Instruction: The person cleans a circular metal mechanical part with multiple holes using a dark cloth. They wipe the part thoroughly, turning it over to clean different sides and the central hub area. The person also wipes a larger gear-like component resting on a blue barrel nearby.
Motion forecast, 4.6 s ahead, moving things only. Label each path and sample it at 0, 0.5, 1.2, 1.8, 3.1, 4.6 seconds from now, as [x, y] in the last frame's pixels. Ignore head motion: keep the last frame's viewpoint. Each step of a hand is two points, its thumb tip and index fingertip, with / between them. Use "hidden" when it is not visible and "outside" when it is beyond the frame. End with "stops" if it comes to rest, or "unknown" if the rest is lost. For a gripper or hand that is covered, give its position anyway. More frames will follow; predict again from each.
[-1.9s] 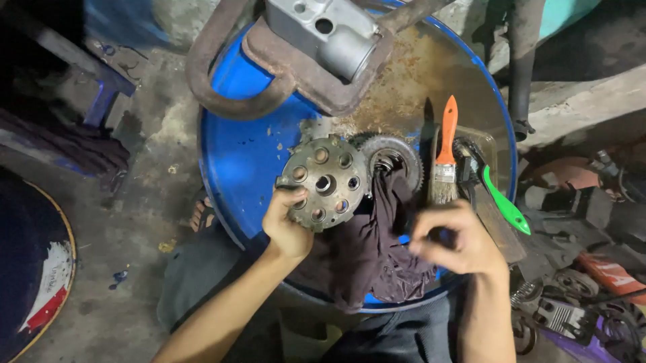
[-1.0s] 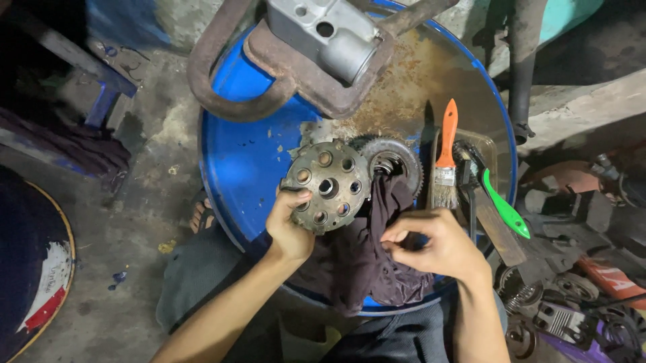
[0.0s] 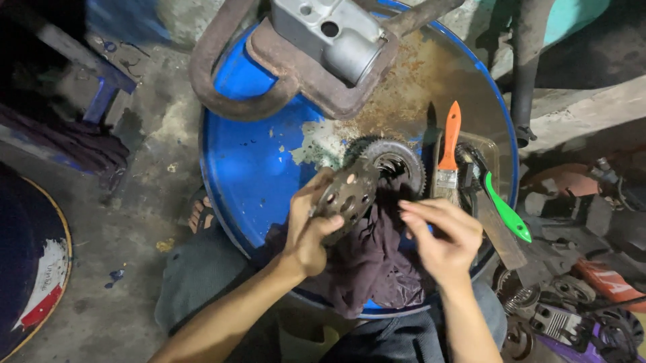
round metal disc with holes: [346, 199] [353, 201] [360, 207] [364, 213] [368, 222] [372, 225]
left hand: [344, 219]/[358, 197] [356, 225]/[348, 225] [363, 230]/[382, 190] [363, 240]/[387, 185] [358, 263]/[381, 202] [365, 261]/[389, 204]
right hand: [403, 212]/[404, 208] [384, 212]/[386, 214] [386, 216]/[382, 216] [389, 219]/[390, 217] [385, 225]/[387, 220] [395, 218]/[398, 212]

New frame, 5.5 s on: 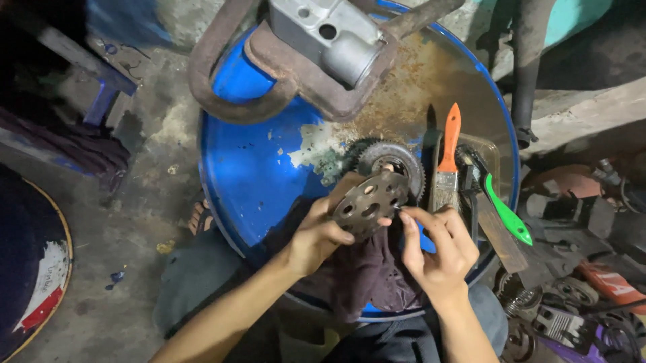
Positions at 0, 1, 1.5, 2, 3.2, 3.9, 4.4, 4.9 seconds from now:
round metal disc with holes: [370, 206] [371, 219] [368, 210] [363, 215] [361, 207] [363, 203] [367, 206] [370, 210]
left hand: [338, 244]/[383, 181] [371, 239]/[391, 206] [358, 222]/[382, 194] [347, 206]/[374, 180] [353, 215]/[375, 183] [359, 220]/[377, 186] [368, 228]/[383, 194] [372, 232]/[386, 196]
right hand: [409, 216]/[410, 209] [399, 222]/[400, 214] [394, 222]/[396, 216] [390, 218]/[392, 211] [389, 221]/[389, 210] [385, 220]/[385, 210] [383, 221]/[383, 211] [393, 215]/[393, 208]

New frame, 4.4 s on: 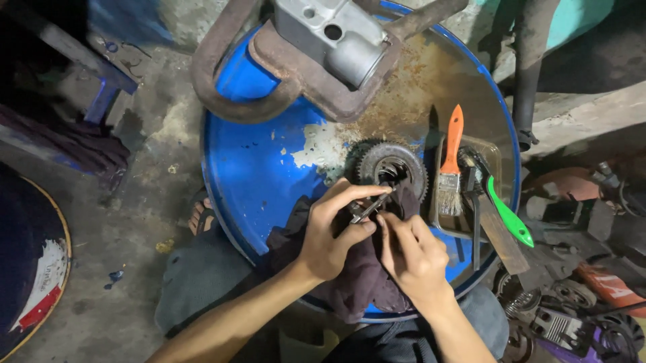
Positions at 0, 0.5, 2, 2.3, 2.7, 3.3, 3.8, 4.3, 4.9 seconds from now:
left hand: [372, 229]/[387, 195] [375, 234]/[391, 198] [376, 242]/[391, 201] [374, 242]/[393, 200] [370, 244]/[390, 201] [375, 237]/[390, 198] [360, 223]/[382, 186] [368, 232]/[390, 196] [364, 211]/[379, 182]
right hand: [386, 222]/[386, 212] [396, 216]/[396, 209] [398, 218]/[398, 210] [399, 218]/[399, 209] [387, 224]/[387, 217] [399, 215]/[399, 208] [385, 225]/[386, 219] [376, 233]/[375, 226] [405, 207]/[408, 210]

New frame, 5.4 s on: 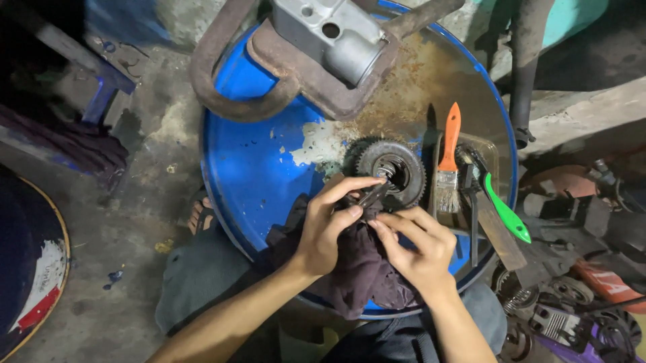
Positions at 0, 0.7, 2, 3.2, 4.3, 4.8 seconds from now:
round metal disc with holes: [369, 198] [372, 205] [353, 205] [367, 225] [381, 251] [377, 245]
dark purple cloth: [359, 264] [350, 277] [307, 222] stops
left hand: [362, 207]/[385, 179] [358, 221]/[387, 191] [342, 202]/[370, 173] [373, 245]/[390, 203] [382, 300]/[388, 267] [386, 288]/[389, 264]
right hand: [379, 219]/[378, 219] [363, 243]/[363, 237] [403, 215]/[397, 214] [388, 221]/[392, 221] [396, 245]/[397, 247] [406, 235]/[389, 215]

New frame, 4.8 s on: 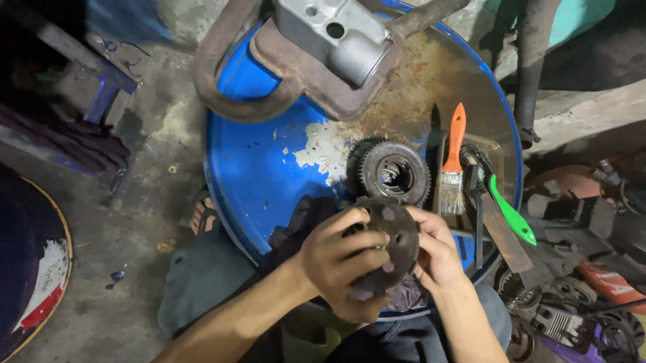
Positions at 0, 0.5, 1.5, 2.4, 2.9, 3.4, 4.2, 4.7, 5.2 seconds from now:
round metal disc with holes: [380, 246] [371, 240] [383, 250] [373, 218] [391, 237] [392, 224] [408, 227] [394, 221] [393, 218]
left hand: [388, 290]/[392, 265] [378, 286]/[375, 247] [383, 300]/[390, 263] [372, 239]/[373, 212] [395, 286]/[396, 232] [406, 261]/[395, 191] [360, 228]/[391, 188] [383, 257]/[395, 184] [372, 268]/[391, 169]
right hand: [408, 235]/[390, 216] [395, 235]/[404, 221] [410, 229]/[398, 224] [373, 238]/[374, 235] [393, 240]/[391, 238] [385, 247]/[396, 247] [382, 231]/[387, 233] [385, 246]/[389, 247] [388, 244]/[391, 245]

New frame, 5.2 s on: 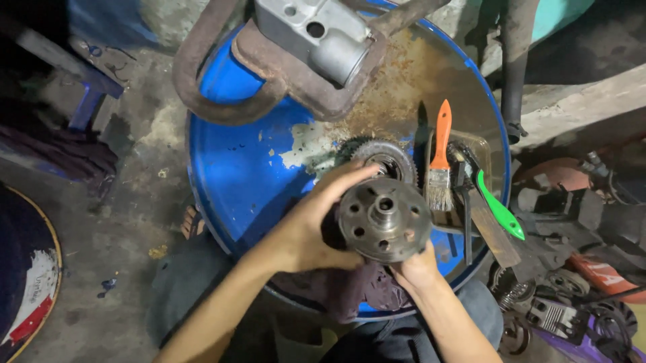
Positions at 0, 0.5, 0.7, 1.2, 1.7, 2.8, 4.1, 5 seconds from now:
round metal disc with holes: [385, 219] [386, 220] [391, 219] [390, 220] [395, 223] [386, 223] [307, 172] [331, 178]
dark purple cloth: [353, 284] [353, 284] [353, 284] [353, 284] [353, 284] [353, 284] [342, 263] [337, 270]
left hand: [360, 270]/[377, 171] [374, 267]/[364, 172] [331, 204]/[328, 150] [361, 257]/[367, 181] [308, 184]/[303, 144] [376, 274]/[367, 180] [303, 186]/[301, 150] [307, 159]/[332, 157]
right hand: [382, 245]/[385, 246] [381, 243]/[382, 244] [379, 243]/[380, 244] [383, 239]/[383, 241] [384, 238]/[382, 241] [387, 229]/[384, 233] [387, 219]/[378, 239] [377, 221]/[383, 199]

